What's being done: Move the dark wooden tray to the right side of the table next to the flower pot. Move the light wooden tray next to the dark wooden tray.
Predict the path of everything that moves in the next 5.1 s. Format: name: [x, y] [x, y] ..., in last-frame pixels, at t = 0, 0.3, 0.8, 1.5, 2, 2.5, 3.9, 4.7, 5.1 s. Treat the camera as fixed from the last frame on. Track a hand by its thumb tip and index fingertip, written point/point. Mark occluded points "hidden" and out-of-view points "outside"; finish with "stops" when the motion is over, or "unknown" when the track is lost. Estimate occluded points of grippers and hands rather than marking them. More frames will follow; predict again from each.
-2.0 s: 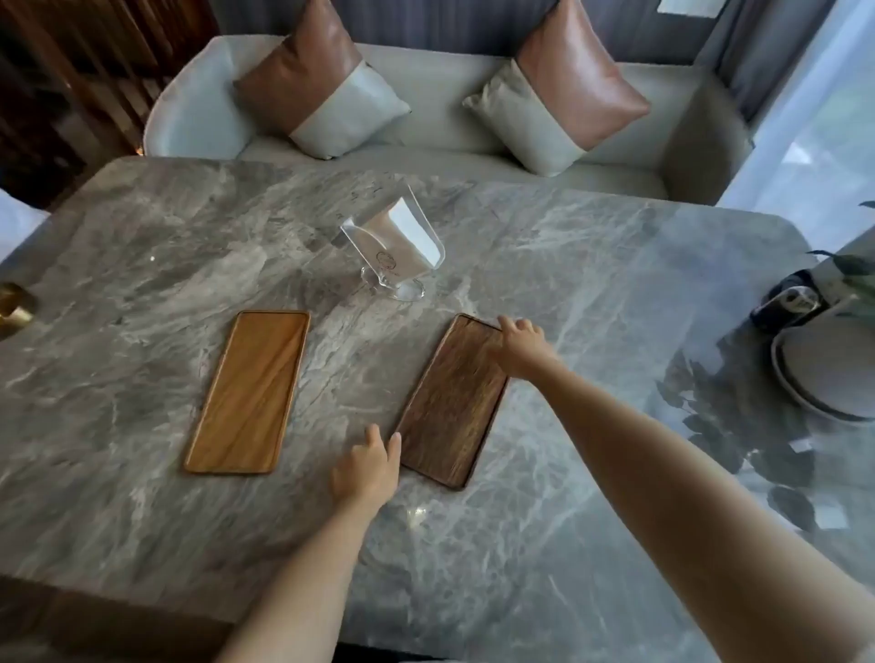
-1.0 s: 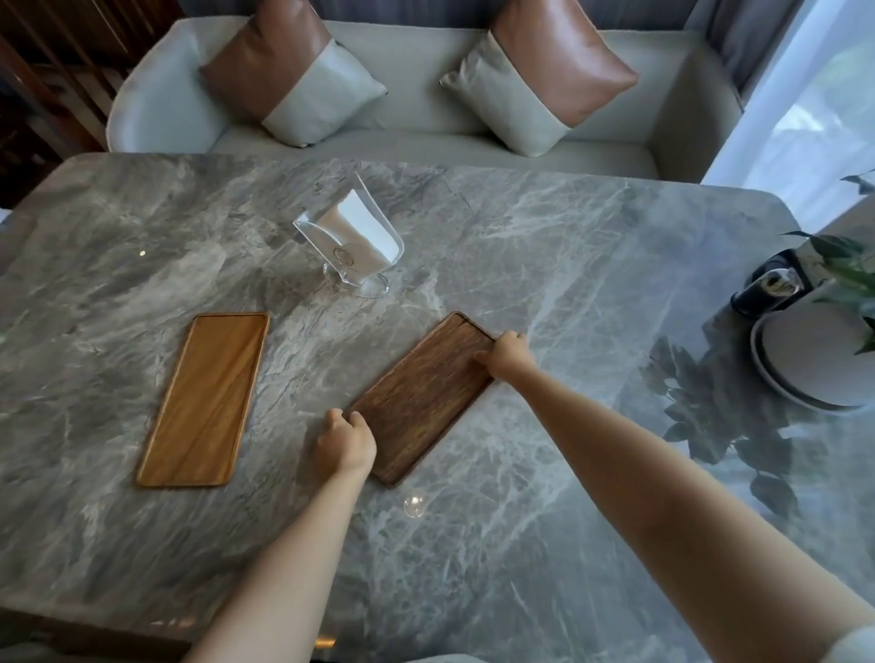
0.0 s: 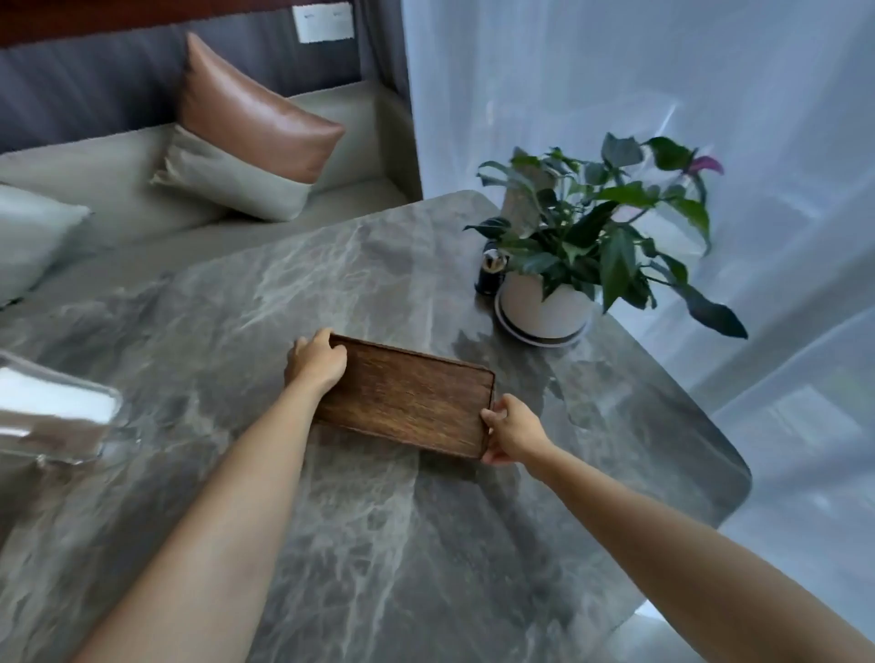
dark wooden tray: [403, 396] [459, 385] [484, 368] [488, 363] [484, 353] stops
left hand: [335, 345]/[325, 329] [405, 324]/[391, 304] [444, 304]/[441, 294] [460, 309]/[452, 281] [425, 321]/[417, 277] [224, 373]/[199, 318] outside outside outside
right hand: [484, 407]/[490, 414] [528, 412]/[529, 420] [533, 408]/[530, 420] [536, 400]/[534, 419] [521, 345]/[556, 333] [320, 358]/[365, 297] outside [5, 586]/[47, 534] [142, 450]/[147, 437]

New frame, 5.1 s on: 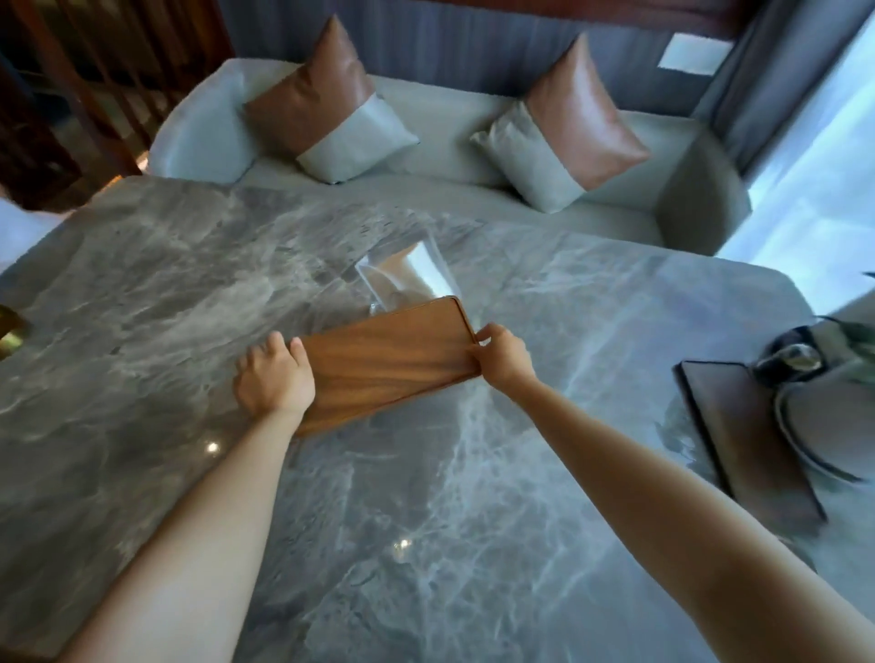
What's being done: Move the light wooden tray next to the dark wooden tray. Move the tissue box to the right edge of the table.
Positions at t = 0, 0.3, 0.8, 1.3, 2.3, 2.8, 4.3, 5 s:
light wooden tray: [380, 364] [499, 354] [642, 412] [665, 451] [677, 441] [669, 435] stops
clear acrylic tissue holder: [409, 275] [409, 275] [409, 275] [409, 275] [409, 275] [409, 275] [407, 282] [463, 291]
left hand: [289, 340]/[273, 348] [418, 298]/[400, 301] [622, 314]/[600, 305] [651, 361]/[643, 353] [674, 370]/[670, 342] [658, 302]/[663, 258] [386, 280]/[383, 233] [443, 292]/[438, 249]
right hand: [478, 348]/[474, 339] [600, 372]/[593, 371] [687, 499]/[700, 506] [687, 539]/[716, 542] [689, 515]/[708, 529] [722, 402]/[773, 389] [421, 302]/[451, 259] [485, 317]/[513, 277]

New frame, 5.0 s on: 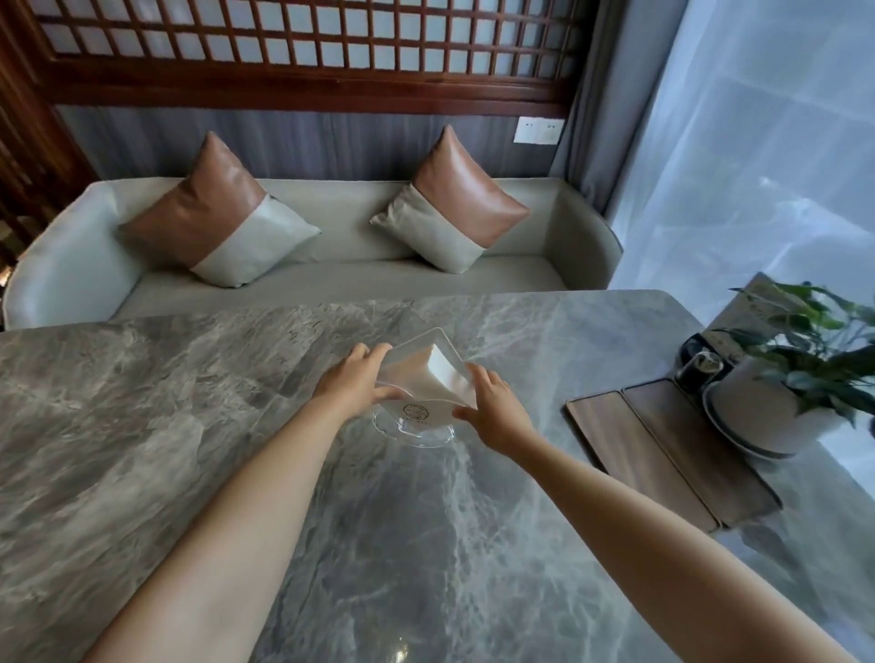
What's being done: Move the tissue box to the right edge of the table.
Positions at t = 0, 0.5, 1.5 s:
clear acrylic tissue holder: [424, 384] [631, 396] outside
left hand: [406, 392]/[388, 348] [616, 396]/[590, 341] outside
right hand: [454, 407]/[467, 359] [664, 428]/[684, 375] outside

